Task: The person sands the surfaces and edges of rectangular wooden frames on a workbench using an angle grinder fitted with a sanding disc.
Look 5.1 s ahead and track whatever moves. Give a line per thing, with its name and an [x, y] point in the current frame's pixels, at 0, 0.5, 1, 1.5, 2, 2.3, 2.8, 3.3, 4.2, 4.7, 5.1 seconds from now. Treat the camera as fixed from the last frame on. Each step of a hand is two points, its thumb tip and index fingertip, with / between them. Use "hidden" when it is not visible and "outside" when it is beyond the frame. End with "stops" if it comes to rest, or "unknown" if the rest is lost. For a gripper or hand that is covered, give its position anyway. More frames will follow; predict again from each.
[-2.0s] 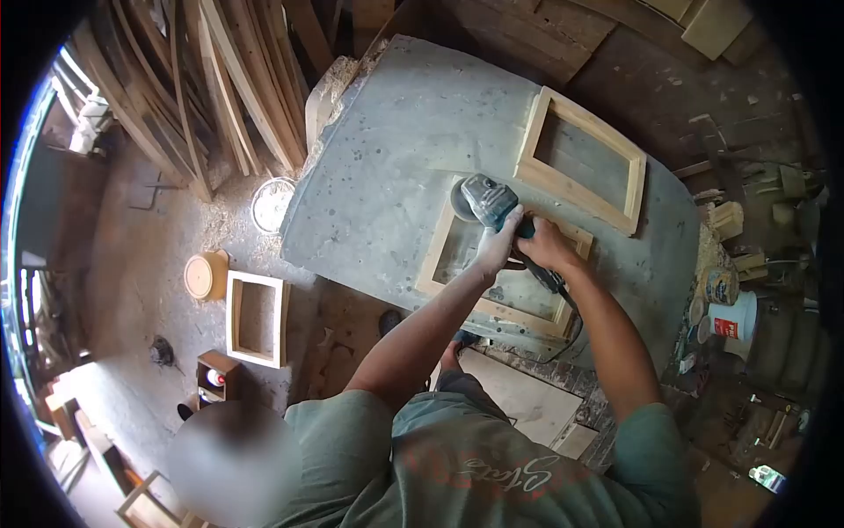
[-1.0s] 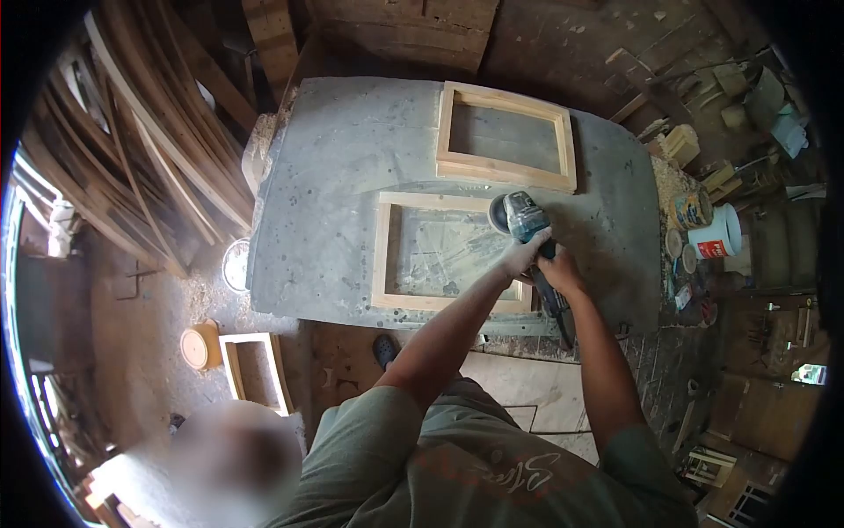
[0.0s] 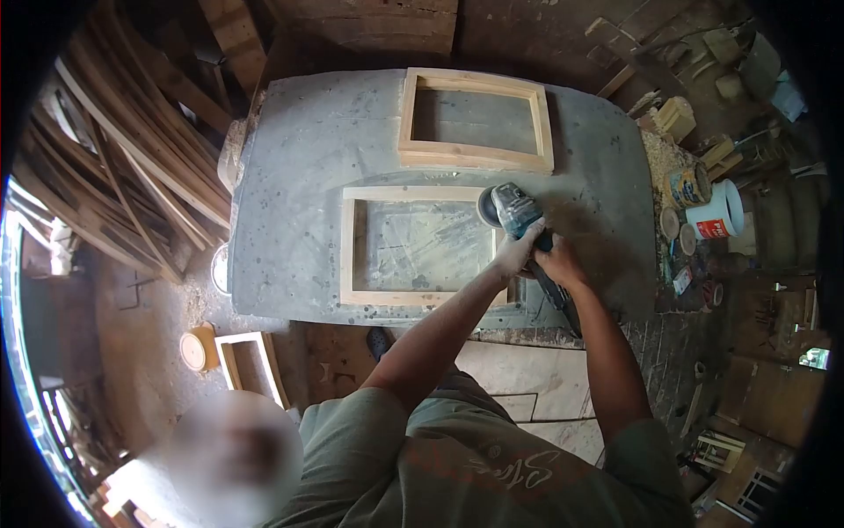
teal angle grinder with sanding disc: [521, 218] [521, 283] [462, 333] [507, 335] [541, 262] [539, 303] [538, 292] [532, 286] [472, 206] [530, 237] [538, 245]
left hand: [543, 218]/[539, 229] [539, 292]/[540, 287] [480, 350]/[483, 343] [528, 349]/[525, 342] [565, 267]/[560, 269] [562, 301]/[559, 300] [562, 291]/[557, 289] [557, 278]/[554, 276] [490, 204]/[502, 220] [554, 240]/[549, 250] [562, 249]/[556, 253]
right hand: [529, 247]/[541, 238] [527, 315]/[539, 301] [466, 371]/[482, 351] [511, 368]/[525, 349] [555, 292]/[562, 274] [561, 330]/[566, 302] [564, 312]/[563, 286] [563, 307]/[560, 281] [493, 234]/[507, 223] [540, 267]/[550, 254] [548, 276]/[555, 263]

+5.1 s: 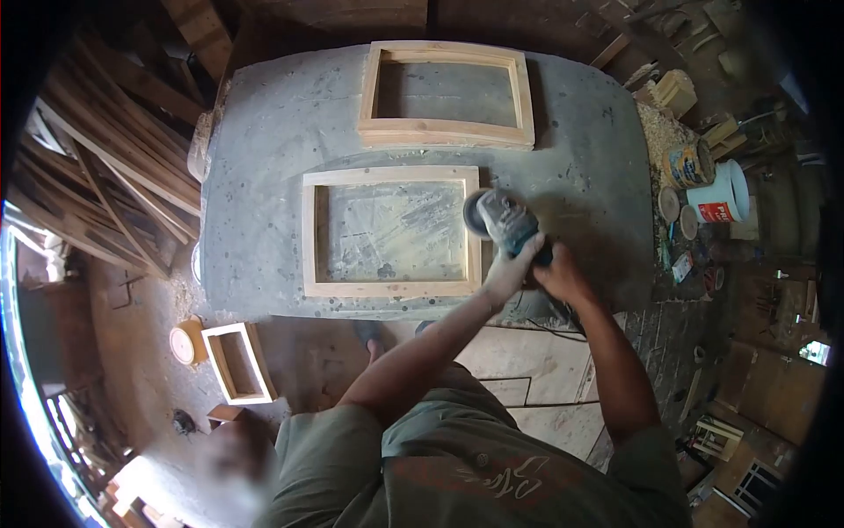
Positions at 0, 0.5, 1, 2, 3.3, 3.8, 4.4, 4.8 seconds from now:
teal angle grinder with sanding disc: [514, 230] [439, 185] [509, 280] [325, 195] [562, 377] [495, 331] [446, 274] [470, 261]
rectangular wooden frame: [392, 231] [392, 231] [392, 231] [392, 231] [392, 233] [393, 236] [411, 249] [408, 250]
left hand: [539, 236]/[535, 238] [458, 184]/[473, 198] [533, 291]/[530, 289] [330, 193]/[359, 203] [365, 305]/[354, 282] [341, 269]/[326, 251] [350, 286]/[330, 272] [348, 284]/[327, 271]
right hand: [527, 264]/[536, 248] [456, 218]/[478, 208] [517, 316]/[530, 299] [343, 225]/[370, 207] [540, 396]/[548, 382] [468, 361]/[494, 329] [434, 310]/[464, 266] [456, 300]/[488, 261]

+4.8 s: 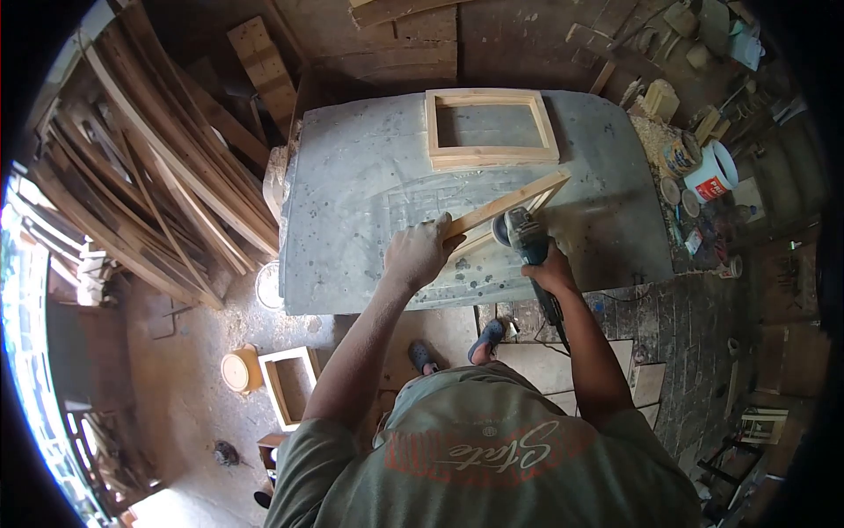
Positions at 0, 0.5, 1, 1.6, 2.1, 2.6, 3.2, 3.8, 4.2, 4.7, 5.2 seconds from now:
teal angle grinder with sanding disc: [530, 240] [474, 269] [463, 275] [519, 246] [570, 292] [490, 267] [452, 283] [533, 254] [601, 218] [508, 266] [620, 213]
left hand: [462, 237]/[443, 233] [460, 236]/[442, 230] [462, 237]/[443, 230] [460, 238]/[441, 232] [421, 259]/[415, 252] [422, 263]/[415, 268] [427, 271]/[415, 253] [420, 261]/[415, 264] stops
right hand: [525, 270]/[543, 240] [474, 296]/[491, 261] [464, 300]/[479, 268] [512, 277]/[530, 247] [564, 333]/[579, 286] [504, 315]/[501, 242] [473, 324]/[459, 251] [542, 301]/[542, 234] [601, 263]/[611, 213] [530, 311]/[530, 249] [619, 257]/[626, 211]

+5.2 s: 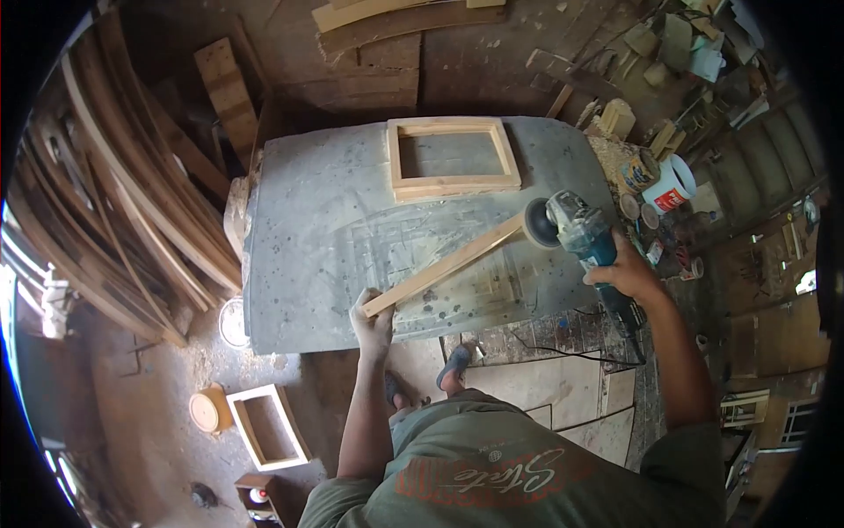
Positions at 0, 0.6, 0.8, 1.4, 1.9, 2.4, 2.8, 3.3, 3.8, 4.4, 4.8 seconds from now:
teal angle grinder with sanding disc: [588, 238] [578, 248] [561, 261] [636, 246] [601, 321] [610, 288] [541, 273] [474, 323] [483, 317] [464, 336] [543, 280]
rectangular wooden frame: [448, 267] [449, 275] [448, 273] [451, 254] [456, 217] [422, 248] [421, 256] [438, 250] [441, 258] [441, 258] [439, 265]
left hand: [390, 298]/[386, 304] [393, 302]/[388, 312] [392, 299]/[387, 310] [390, 290]/[384, 290] [439, 219]/[420, 215] [377, 280]/[363, 253] [387, 272]/[384, 278] [400, 283]/[388, 286] [403, 288]/[393, 288] [408, 292]/[403, 278] [400, 283]/[391, 296]
right hand: [590, 280]/[594, 235] [582, 290]/[589, 242] [568, 301]/[577, 253] [626, 274]/[633, 247] [591, 342]/[597, 326] [601, 324]/[607, 288] [555, 335]/[558, 251] [508, 372]/[485, 280] [513, 368]/[493, 280] [500, 385]/[480, 304] [563, 338]/[558, 256]

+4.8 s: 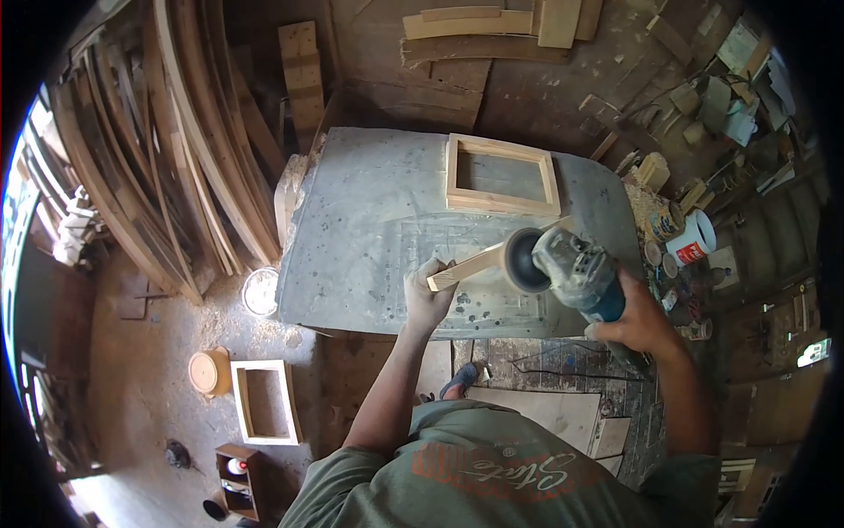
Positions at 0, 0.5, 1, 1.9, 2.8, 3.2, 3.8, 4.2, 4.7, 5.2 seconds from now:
teal angle grinder with sanding disc: [584, 279] [566, 297] [606, 280] [616, 275] [582, 309] [619, 276] [527, 318] [635, 276] [483, 283] [483, 268]
rectangular wooden frame: [493, 259] [501, 255] [495, 261] [500, 268] [497, 263] [495, 264] [500, 257] [490, 240] [476, 234] [477, 231]
left hand: [456, 268]/[445, 279] [456, 268]/[445, 283] [454, 269]/[445, 284] [456, 276]/[450, 292] [452, 271]/[444, 290] [456, 272]/[449, 288] [461, 282]/[455, 279] [444, 251]/[437, 264] [430, 237]/[432, 242] [430, 243]/[431, 247]
right hand: [595, 329]/[598, 261] [577, 348]/[585, 280] [607, 324]/[618, 268] [614, 321]/[627, 268] [591, 356]/[602, 290] [615, 320]/[627, 266] [551, 361]/[551, 292] [625, 316]/[635, 278] [484, 315]/[494, 281] [483, 297]/[498, 267]

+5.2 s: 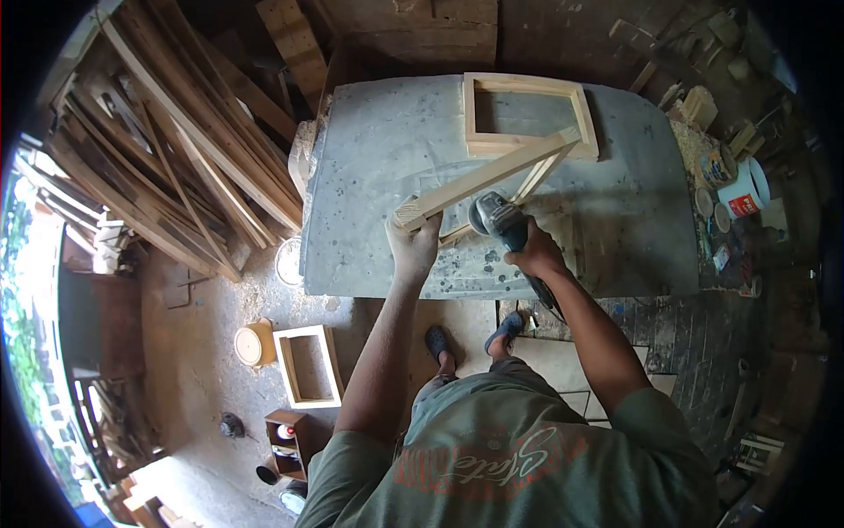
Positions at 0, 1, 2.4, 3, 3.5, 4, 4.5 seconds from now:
teal angle grinder with sanding disc: [508, 224] [504, 236] [506, 241] [608, 314] [589, 290] [480, 250] [521, 227]
rectangular wooden frame: [488, 189] [489, 192] [485, 185] [483, 176] [495, 209] stops
left hand: [433, 208]/[435, 213] [436, 210]/[435, 217] [431, 201]/[434, 205] [463, 203]/[448, 196] [477, 215]/[463, 199] [434, 234]/[427, 229] [428, 236]/[423, 240]
right hand: [509, 259]/[526, 222] [506, 271]/[522, 231] [509, 277]/[524, 235] [595, 334]/[604, 314] [572, 313]/[586, 285] [491, 283]/[504, 244] [520, 260]/[540, 225]

